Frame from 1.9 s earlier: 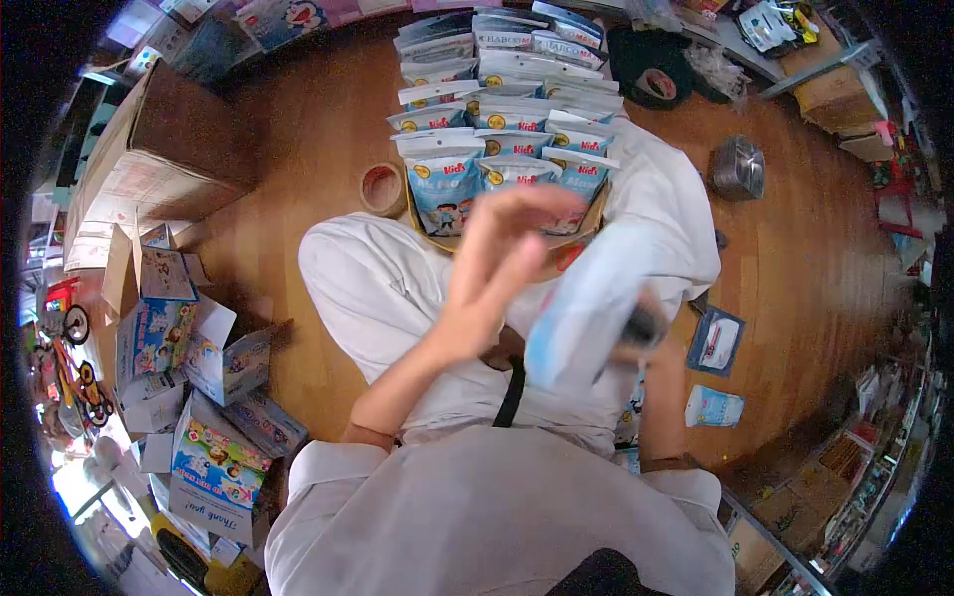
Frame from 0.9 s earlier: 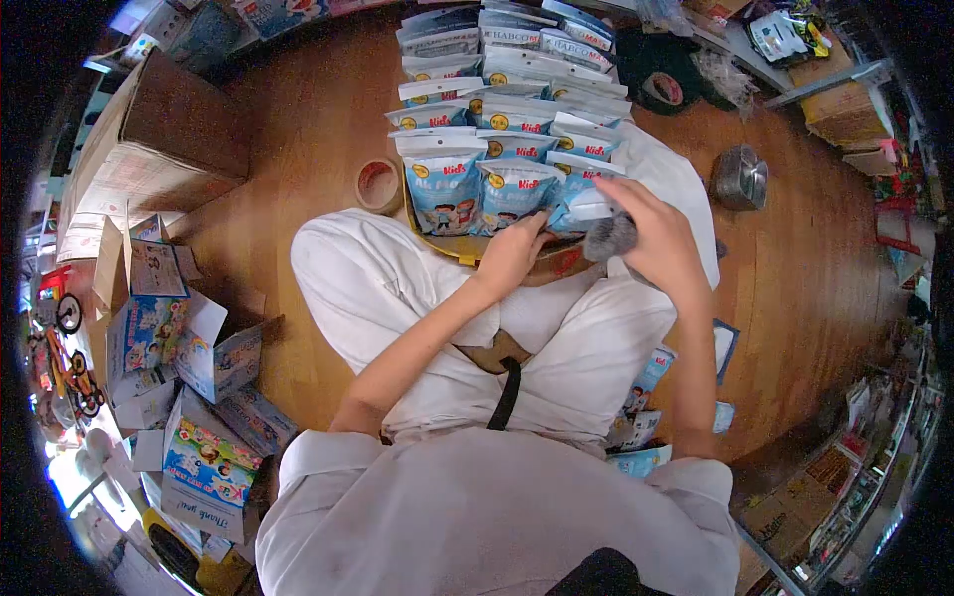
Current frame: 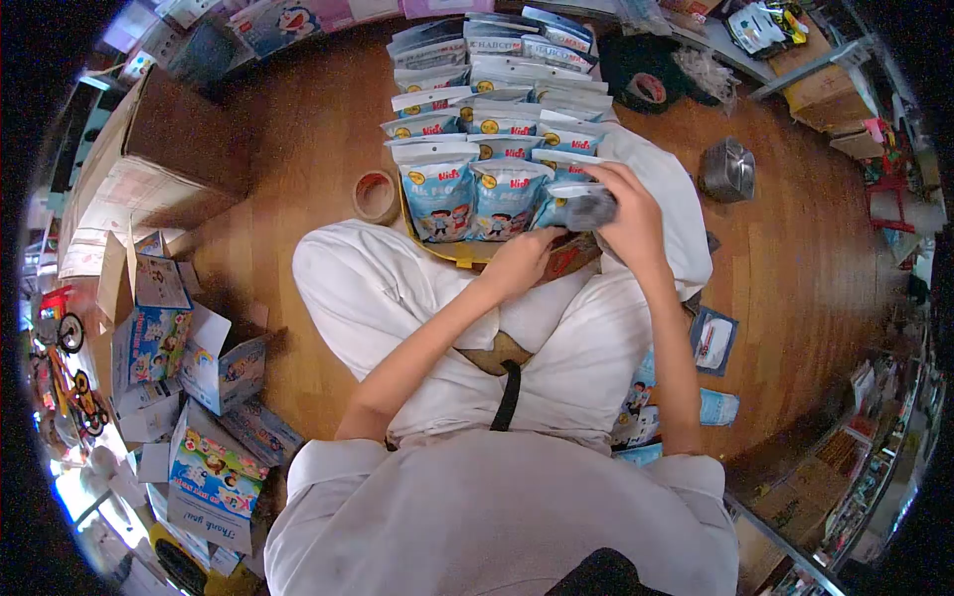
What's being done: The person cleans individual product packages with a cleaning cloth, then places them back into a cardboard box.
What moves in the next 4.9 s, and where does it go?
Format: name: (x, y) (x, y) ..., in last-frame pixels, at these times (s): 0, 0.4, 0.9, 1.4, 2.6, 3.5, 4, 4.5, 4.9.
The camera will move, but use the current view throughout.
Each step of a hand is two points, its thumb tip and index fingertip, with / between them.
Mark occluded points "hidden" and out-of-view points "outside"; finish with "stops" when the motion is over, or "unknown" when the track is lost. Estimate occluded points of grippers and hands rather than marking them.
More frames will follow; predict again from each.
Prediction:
gray cleaning cloth: (589, 210) (721, 371) (667, 391) (665, 331) (547, 295) (534, 293) (567, 304) (625, 284) (550, 308)
blue kids mask package: (644, 370) (644, 370) (668, 372) (634, 304) (530, 285) (528, 324) (545, 296) (553, 340) (531, 304)
left hand: (552, 248)/(561, 233) (569, 239)/(582, 220) (563, 265)/(570, 247) (591, 329)/(597, 295) (498, 274)/(546, 275) (517, 332)/(525, 310) (538, 347)/(538, 299) (504, 278)/(534, 261) (518, 316)/(541, 310)
right hand: (602, 205)/(595, 173) (732, 346)/(737, 351) (663, 368)/(668, 367) (672, 301)/(674, 284) (537, 279)/(580, 223) (521, 277)/(545, 229) (548, 288)/(557, 264) (633, 256)/(636, 251) (532, 333)/(579, 254)

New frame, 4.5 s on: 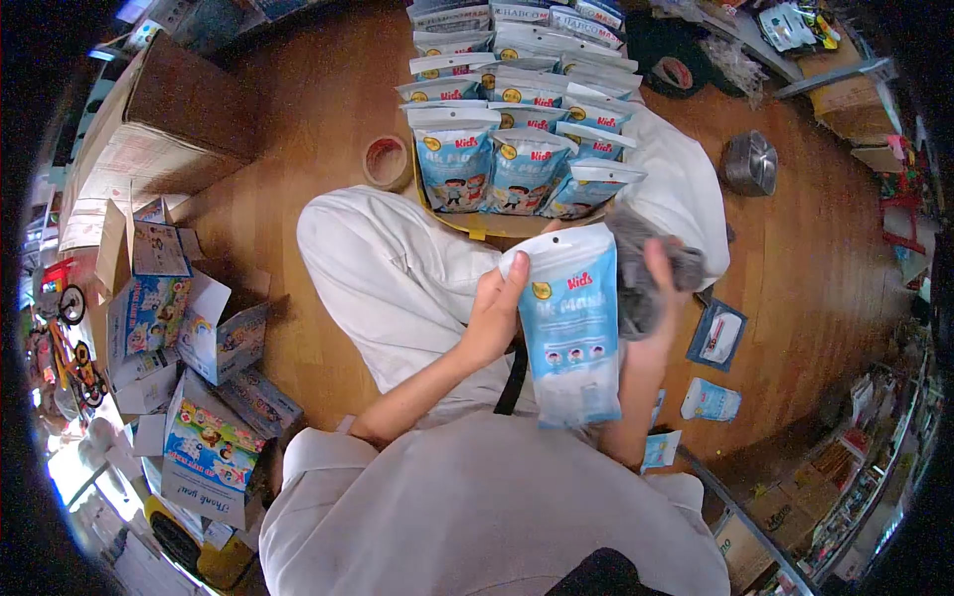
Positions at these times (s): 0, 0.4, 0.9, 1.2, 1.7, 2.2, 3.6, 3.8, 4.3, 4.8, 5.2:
gray cleaning cloth: (647, 271) (573, 291) (577, 289) (580, 334) (632, 304) (584, 283) (549, 229) (520, 214) (610, 293) (628, 409) (689, 418)
blue kids mask package: (571, 325) (545, 283) (535, 298) (543, 282) (427, 341) (590, 230) (521, 187) (519, 174) (522, 202) stops
blue kids mask package: (645, 406) (645, 406) (645, 406) (645, 406) hidden hidden hidden hidden hidden (642, 406) (666, 384)
left hand: (522, 254)/(553, 239) (531, 295)/(555, 290) (520, 296)/(556, 274) (463, 270)/(514, 230) (309, 272)/(343, 323) (495, 163)/(484, 131) (488, 203)/(487, 183) (493, 202)/(484, 185) (527, 233)/(528, 215) (553, 267)/(565, 256) (557, 285)/(571, 267)
right hand: (659, 243)/(660, 238) (553, 317)/(607, 236) (564, 309)/(612, 223) (580, 335)/(595, 273) (628, 280)/(634, 253) (570, 258)/(596, 227) (551, 229)/(562, 198) (526, 212)/(526, 162) (598, 286)/(606, 240) (623, 392)/(622, 380) (684, 405)/(689, 397)

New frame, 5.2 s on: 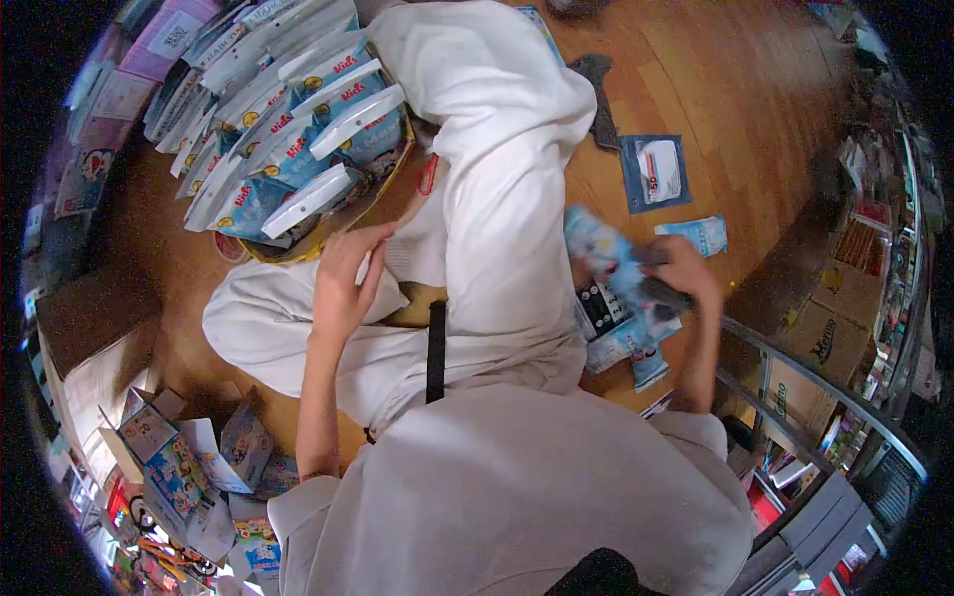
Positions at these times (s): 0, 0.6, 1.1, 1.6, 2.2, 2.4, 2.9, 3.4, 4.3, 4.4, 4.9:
gray cleaning cloth: (660, 283) (652, 137) (274, 258) (316, 299) (272, 303) (357, 326) (362, 232) (295, 263) (421, 263) (420, 261) (179, 279)
blue kids mask package: (611, 261) (406, 198) (290, 190) (308, 212) (318, 363) (318, 286) (335, 300) (326, 288) (201, 345) (194, 320) (178, 254)
left hand: (387, 256)/(386, 231) (419, 306)/(397, 232) (300, 294)/(346, 251) (302, 295)/(327, 242) (294, 356)/(294, 265) (318, 315)/(269, 250) (280, 298)/(306, 234) (320, 320)/(349, 292) (150, 370)/(144, 346) (143, 351)/(145, 322) (147, 270)/(171, 248)
right hand: (645, 272)/(648, 260) (711, 107)/(636, 62) (297, 341)/(256, 274) (289, 299)/(284, 197) (260, 350)/(266, 238) (323, 326)/(336, 262) (338, 213)/(376, 192) (273, 274)/(289, 159) (436, 271)/(415, 226) (433, 267)/(413, 232) (174, 278)/(128, 236)

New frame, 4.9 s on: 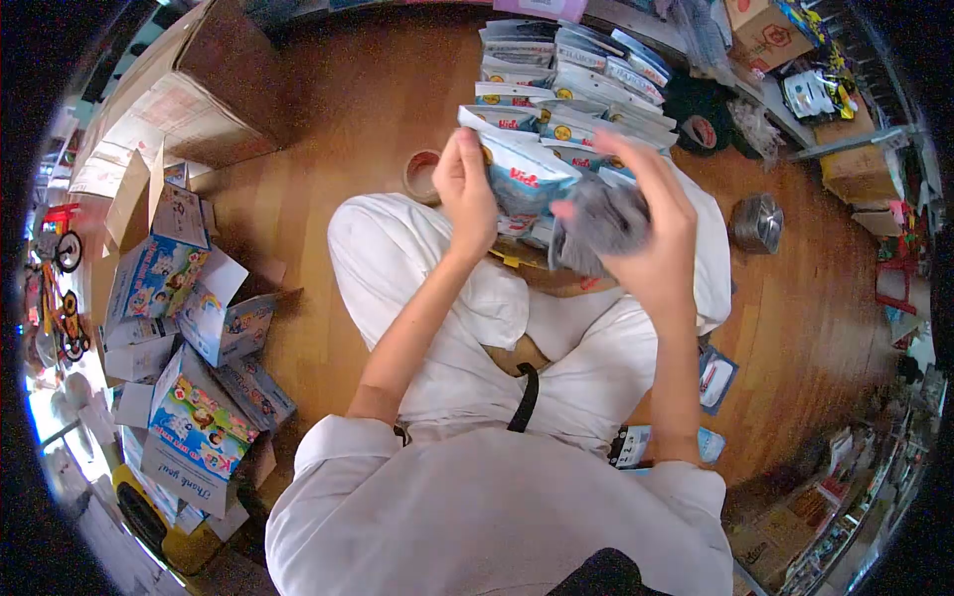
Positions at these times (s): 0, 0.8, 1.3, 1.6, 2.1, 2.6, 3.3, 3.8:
gray cleaning cloth: (602, 221) (515, 212) (655, 224) (731, 364) (637, 489) (695, 500) (673, 416) (725, 349)
blue kids mask package: (517, 168) (488, 201) (502, 209) stops
blue kids mask package: (661, 468) (661, 468) (661, 468) (661, 468) (596, 482) (662, 471) (577, 308) (555, 334)
left hand: (463, 134)/(491, 150) (495, 220)/(482, 188) (486, 217)/(455, 192) (531, 304)/(532, 288) (599, 329)/(613, 328) (611, 350)/(622, 349) (491, 285)/(538, 242) (522, 273)/(560, 261)
right hand: (579, 206)/(603, 145) (542, 203)/(526, 196) (647, 202)/(655, 168) (757, 341)/(758, 339) (640, 484)/(653, 478) (702, 484)/(702, 483) (668, 407)/(666, 387) (726, 355)/(755, 325)

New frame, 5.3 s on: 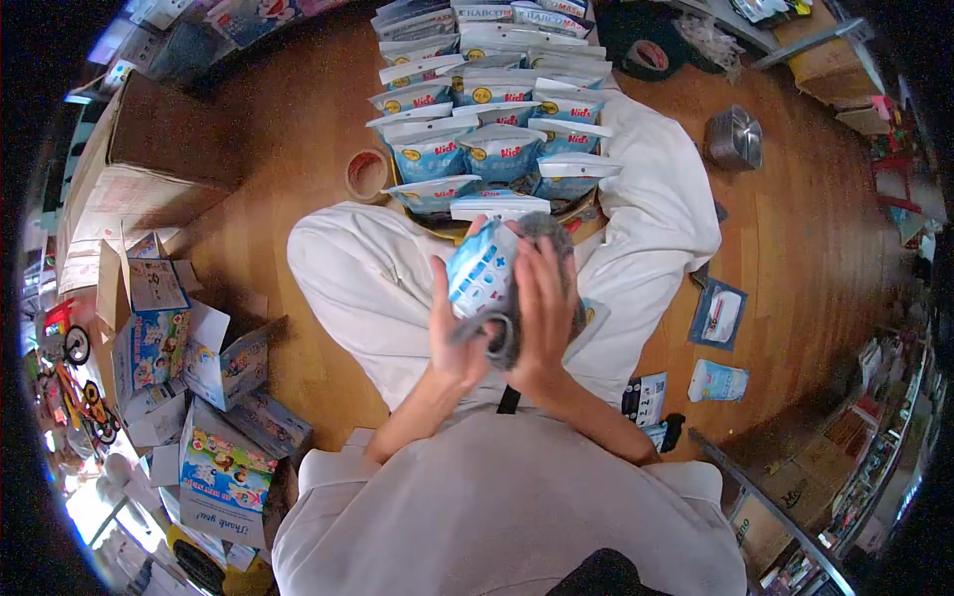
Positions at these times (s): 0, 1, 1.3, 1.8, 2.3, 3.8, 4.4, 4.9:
gray cleaning cloth: (534, 283) (565, 316) (601, 276) (696, 273) (528, 301) (481, 238) (487, 246) (482, 318)
blue kids mask package: (492, 276) (499, 254) (526, 341) (522, 302) (531, 211) (489, 352) (490, 349) (414, 299)
left hand: (421, 257)/(473, 227) (357, 233)/(452, 203) (483, 315)/(538, 349) (483, 375)/(495, 302) (476, 282)/(504, 234) (479, 328)/(495, 279) (450, 316)/(498, 280) (334, 300)/(352, 232)
right hand: (502, 309)/(526, 255) (551, 299)/(574, 254) (590, 297)/(586, 295) (687, 259)/(707, 232) (484, 404)/(544, 287) (480, 291)/(511, 201) (485, 255)/(530, 183) (462, 391)/(484, 319)

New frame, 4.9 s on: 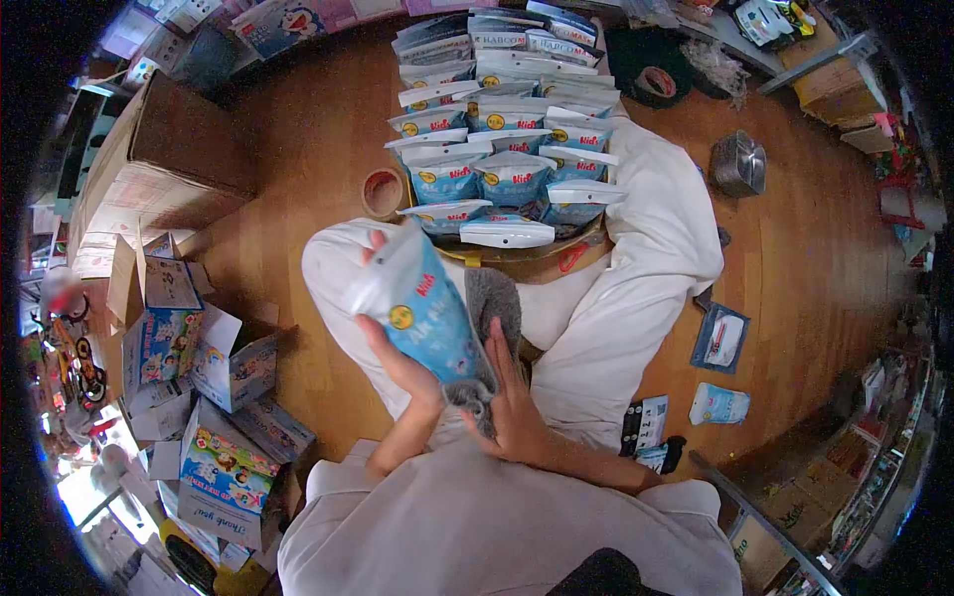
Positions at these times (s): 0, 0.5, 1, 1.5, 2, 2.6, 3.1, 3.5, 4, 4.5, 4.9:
gray cleaning cloth: (489, 335) (590, 381) (602, 429) (669, 342) (631, 252) (644, 243) (625, 247) (605, 244) (616, 253) (687, 246) (672, 242)
blue kids mask package: (507, 232) (507, 232) (507, 232) (507, 232) (507, 232) (514, 215) (514, 200) (511, 206) (503, 222) stops
blue kids mask package: (425, 316) (408, 285) (557, 317) (620, 280) (586, 217) (607, 210) (592, 217) (573, 219) (581, 216) (570, 218) (580, 213)
left hand: (351, 311)/(370, 248) (366, 326)/(381, 286) (593, 387)/(599, 350) (497, 273)/(502, 245) (489, 215)/(503, 193) (503, 259)/(530, 237) (493, 222)/(524, 182) (493, 230)/(527, 192) (553, 278)/(541, 233) (563, 284)/(544, 235) (563, 265)/(539, 258)
right hand: (467, 404)/(491, 337) (603, 379)/(588, 342) (579, 406)/(591, 326) (682, 295)/(689, 274) (645, 225)/(626, 191) (663, 216)/(645, 183) (642, 221)/(617, 189) (618, 225)/(589, 198) (620, 227)/(594, 196) (606, 226)/(593, 204) (601, 216)/(600, 203)

